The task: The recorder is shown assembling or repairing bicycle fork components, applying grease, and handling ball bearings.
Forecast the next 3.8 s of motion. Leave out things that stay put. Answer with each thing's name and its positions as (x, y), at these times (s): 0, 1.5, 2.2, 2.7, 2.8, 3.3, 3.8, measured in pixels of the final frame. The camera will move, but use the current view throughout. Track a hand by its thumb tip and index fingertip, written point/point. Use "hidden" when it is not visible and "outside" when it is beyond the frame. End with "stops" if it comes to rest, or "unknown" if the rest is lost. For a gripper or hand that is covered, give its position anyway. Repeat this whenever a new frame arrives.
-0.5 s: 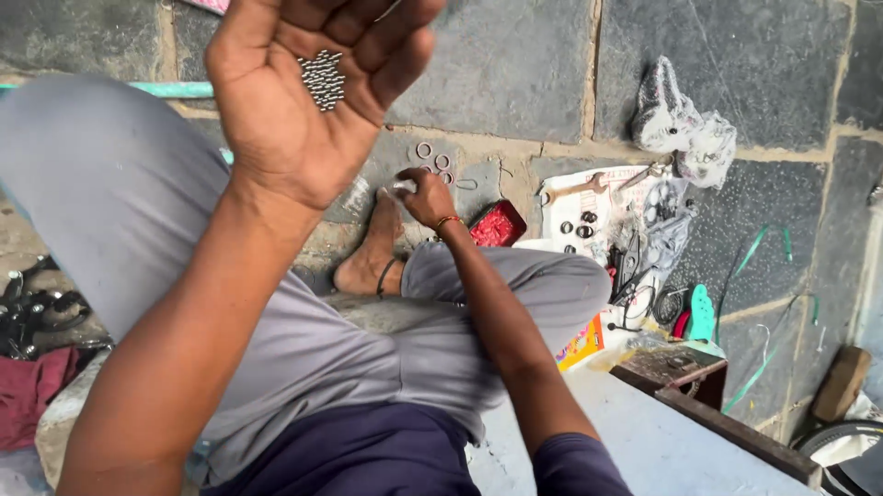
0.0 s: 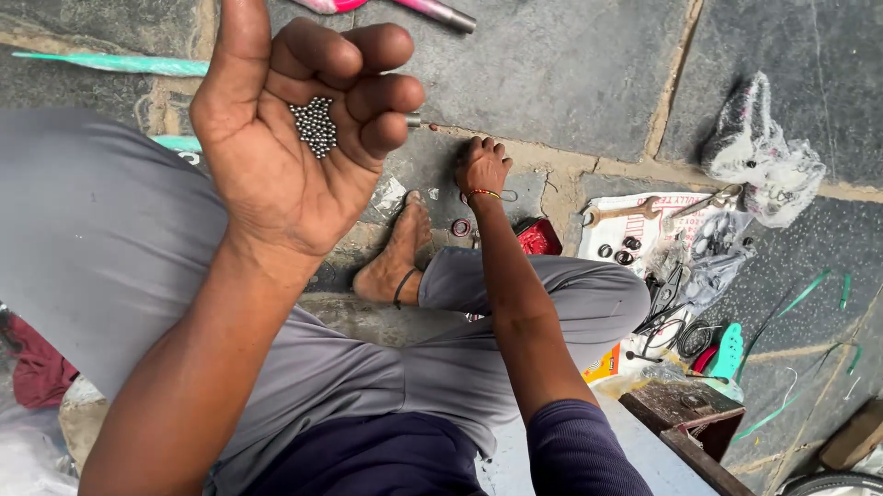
bunch of small steel ball bearings: (315, 125) (479, 386) (485, 386) (480, 386) (480, 395) (480, 401) (476, 403)
left hand: (220, 5)/(331, 83) (444, 278)/(582, 317) (471, 290)/(590, 322) (466, 300)/(587, 317) (465, 306)/(585, 325) (463, 302)/(584, 328) (459, 304)/(578, 332)
right hand: (462, 161)/(475, 147) (498, 447)/(533, 385) (526, 402)/(553, 377) (507, 395)/(527, 365) (501, 418)/(534, 382) (492, 440)/(510, 395) (485, 444)/(519, 379)

